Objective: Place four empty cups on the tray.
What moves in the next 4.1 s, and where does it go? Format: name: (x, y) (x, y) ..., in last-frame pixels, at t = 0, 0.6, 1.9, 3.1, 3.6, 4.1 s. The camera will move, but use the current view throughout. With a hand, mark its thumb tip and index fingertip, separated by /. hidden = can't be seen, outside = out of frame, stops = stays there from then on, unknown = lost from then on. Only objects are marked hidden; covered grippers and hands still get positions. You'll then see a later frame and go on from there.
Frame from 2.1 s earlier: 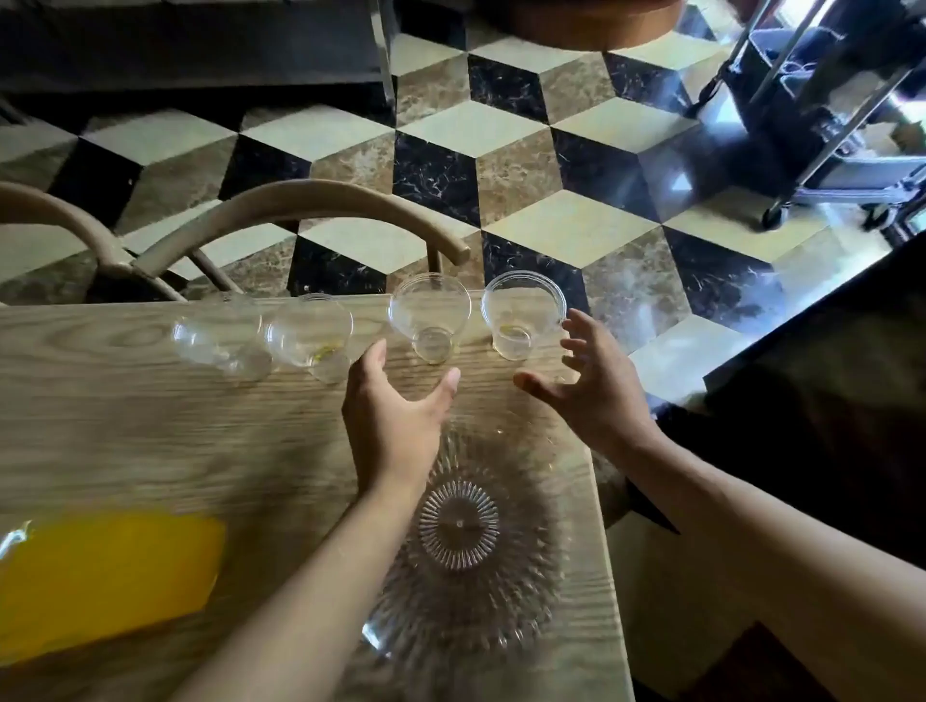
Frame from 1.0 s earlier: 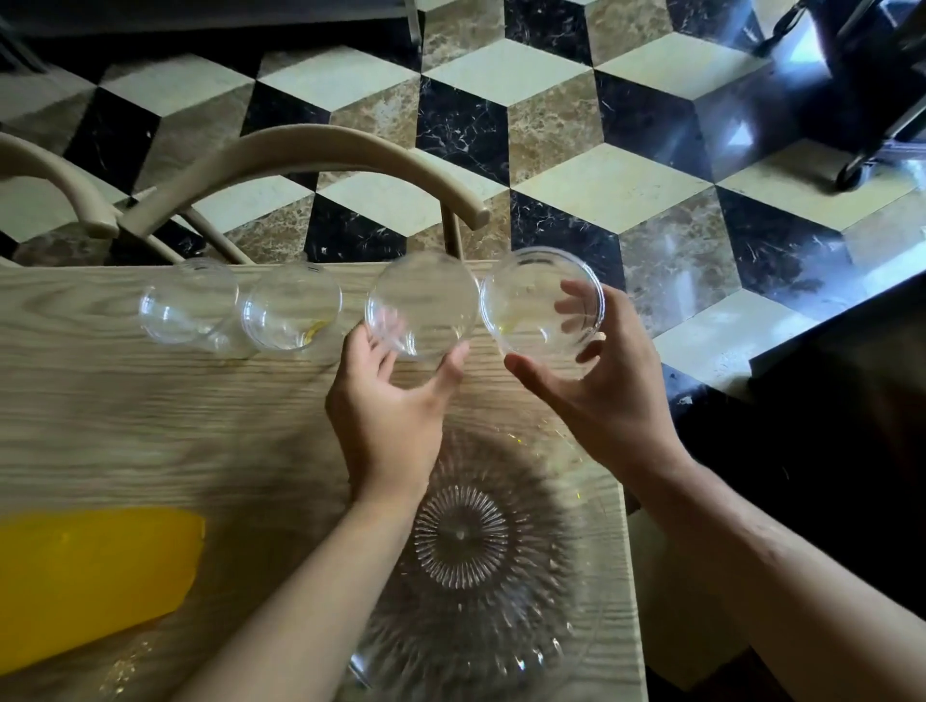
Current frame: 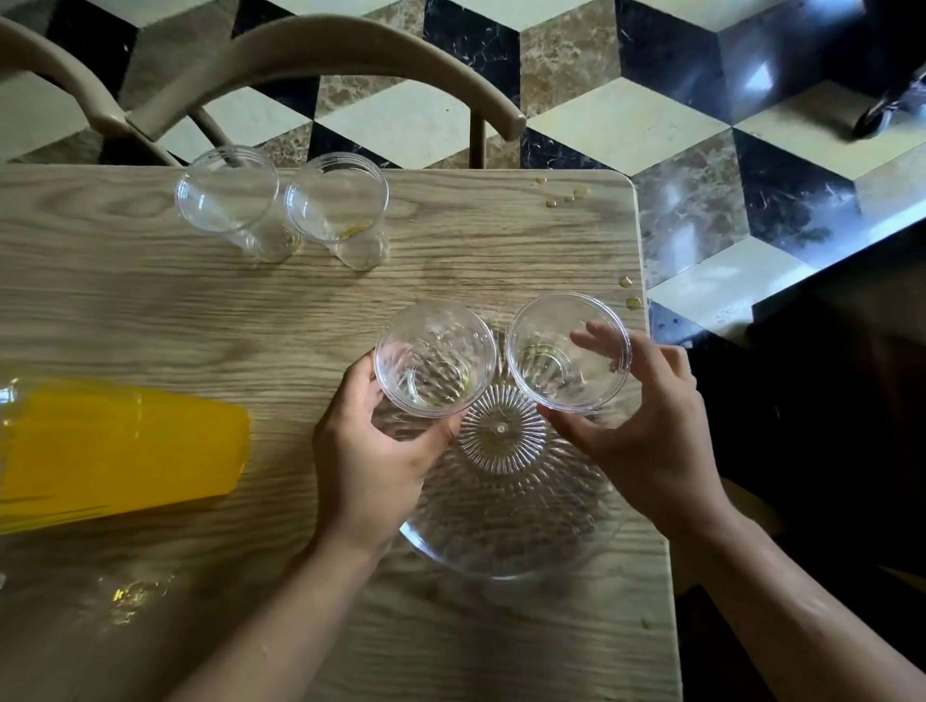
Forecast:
clear plastic cup: (342, 207) (342, 207) (342, 207) (342, 207) (341, 207) (333, 164)
clear plastic cup: (236, 200) (236, 200) (236, 200) (236, 200) (233, 197) (183, 148)
left hand: (468, 412)/(408, 346) (470, 424)/(413, 352) (258, 361)/(139, 149) (222, 283)/(201, 164) (255, 265)/(255, 188) (220, 213)/(208, 133)
right hand: (541, 418)/(581, 331) (542, 424)/(577, 340) (442, 398)/(543, 139) (424, 283)/(417, 179) (362, 268)/(363, 190) (346, 235)/(360, 162)

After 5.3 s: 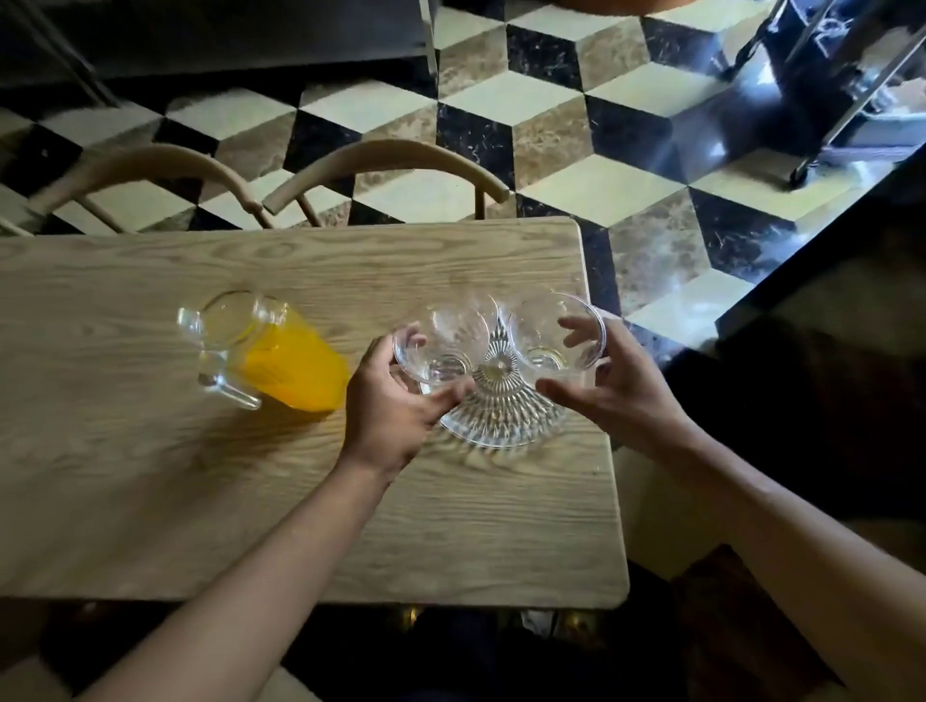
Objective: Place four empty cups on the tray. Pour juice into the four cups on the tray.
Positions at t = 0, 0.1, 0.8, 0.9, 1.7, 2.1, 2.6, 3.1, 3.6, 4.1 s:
clear plastic cup: (556, 339) (554, 353) (539, 380) stops
clear plastic cup: (440, 349) (449, 360) (467, 382) (467, 380) stops
glass pitcher of orange juice: (271, 355) (271, 355) (271, 355) (271, 355) (271, 355) (271, 355) (271, 355) (271, 355) (280, 340) (290, 340)
left hand: (473, 379)/(420, 329) (479, 395)/(430, 349) (486, 412)/(450, 369) (487, 409)/(449, 368) (489, 416)/(441, 363) (494, 455)/(419, 378) (421, 501)/(333, 428) (263, 465)/(222, 421) (278, 397)/(265, 340) (284, 401)/(296, 333)
right hand: (537, 387)/(557, 327) (537, 401)/(558, 341) (528, 420)/(549, 368) (530, 416)/(551, 365) (539, 421)/(564, 364) (553, 443)/(605, 380) (489, 484)/(536, 413) (289, 441)/(318, 408) (231, 369)/(234, 389) (246, 374)/(230, 398)

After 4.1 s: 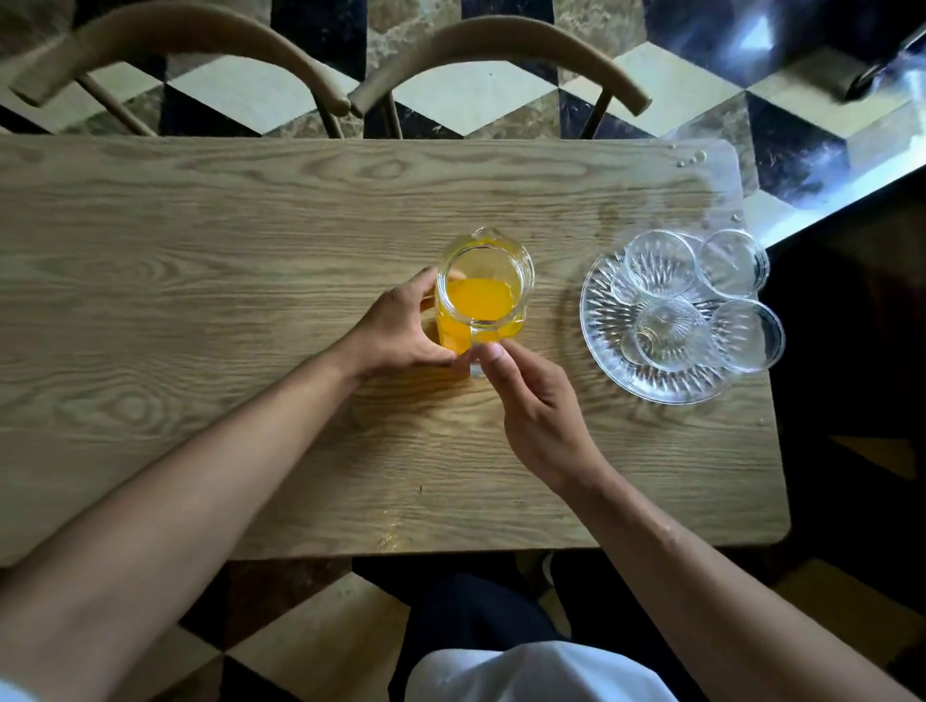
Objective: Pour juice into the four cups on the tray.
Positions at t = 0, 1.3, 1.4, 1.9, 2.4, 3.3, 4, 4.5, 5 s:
glass pitcher of orange juice: (482, 297) (898, 485) (903, 472) (923, 405) (894, 380) (874, 367) (878, 371) (888, 376) (886, 378)
left hand: (466, 362)/(460, 283) (881, 529)/(785, 455) (906, 519)/(798, 443) (924, 482)/(836, 406) (877, 453)/(828, 401) (881, 427)/(837, 386) (911, 403)/(866, 415) outside/(882, 415) outside/(873, 414)
right hand: (490, 348)/(462, 373) outside outside outside outside (921, 313)/outside (862, 309)/(903, 351) (854, 312)/(912, 352) (849, 308)/(911, 349)

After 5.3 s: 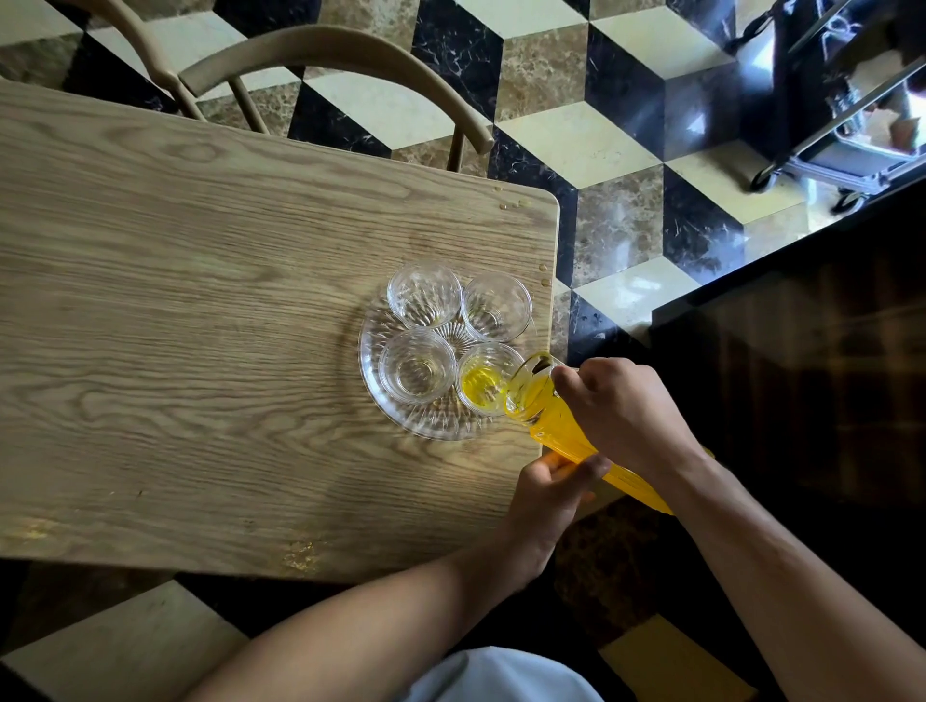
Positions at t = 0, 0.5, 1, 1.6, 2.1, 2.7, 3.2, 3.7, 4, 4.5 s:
glass pitcher of orange juice: (589, 436) (592, 439) (601, 439) (606, 441) (605, 445) (601, 431) (609, 376) (608, 343) stops
left hand: (618, 468)/(599, 471) (612, 469)/(601, 466) (624, 463)/(607, 461) (629, 461)/(617, 459) (622, 461)/(613, 462) (621, 454)/(581, 471) (634, 398)/(582, 420) (643, 362)/(596, 387) (646, 358)/(609, 384) (646, 348)/(606, 382)
right hand: (556, 362)/(596, 410) (555, 362)/(591, 410) (561, 359)/(600, 405) (563, 354)/(600, 401) (563, 358)/(595, 402) (576, 348)/(613, 392) (595, 302)/(635, 343) (581, 267)/(623, 302) (572, 264)/(614, 301) (567, 257)/(603, 294)

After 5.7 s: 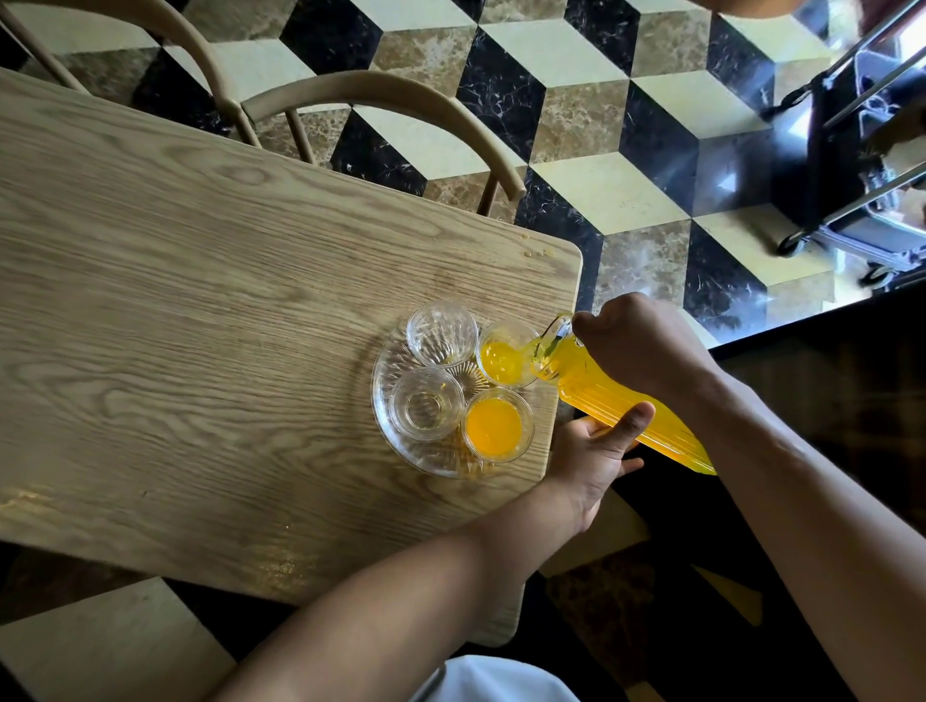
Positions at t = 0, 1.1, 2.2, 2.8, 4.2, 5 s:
glass pitcher of orange juice: (627, 401) (627, 402) (573, 372) (548, 371) (536, 362) (535, 361)
left hand: (659, 408)/(631, 431) (654, 412)/(632, 428) (600, 391)/(555, 418) (578, 377)/(539, 412) (572, 364)/(567, 389) (573, 366)/(568, 391)
right hand: (583, 311)/(614, 346) (583, 307)/(613, 346) (540, 285)/(574, 328) (500, 280)/(536, 319) (484, 274)/(518, 306) (482, 270)/(519, 302)

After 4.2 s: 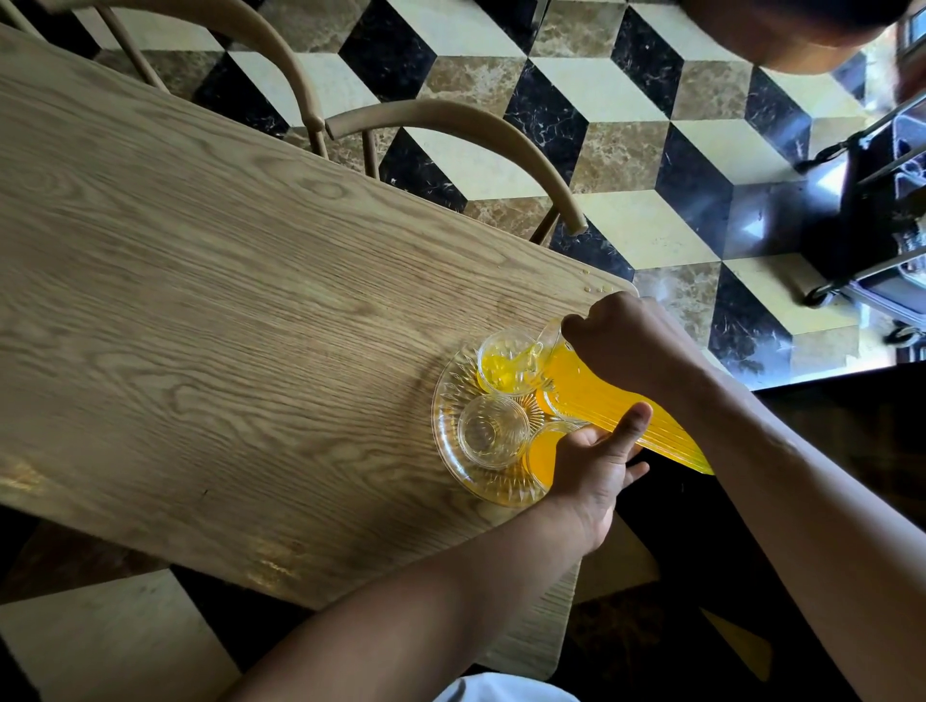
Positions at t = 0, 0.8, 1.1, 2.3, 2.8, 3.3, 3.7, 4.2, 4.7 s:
glass pitcher of orange juice: (615, 402) (617, 402) (620, 402) (626, 429) (611, 470) (619, 478) (624, 477) stops
left hand: (659, 410)/(633, 429) (667, 414)/(639, 432) (669, 412)/(641, 429) (661, 446)/(610, 462) (650, 486)/(603, 497) (650, 490)/(622, 510) (662, 495)/(632, 513) (668, 505)/(637, 508) (669, 508)/(637, 508)
right hand: (573, 312)/(603, 347) (572, 308)/(606, 343) (576, 305)/(611, 340) (591, 330)/(618, 373) (559, 379)/(596, 419) (552, 392)/(593, 429) (549, 393)/(594, 431) stops

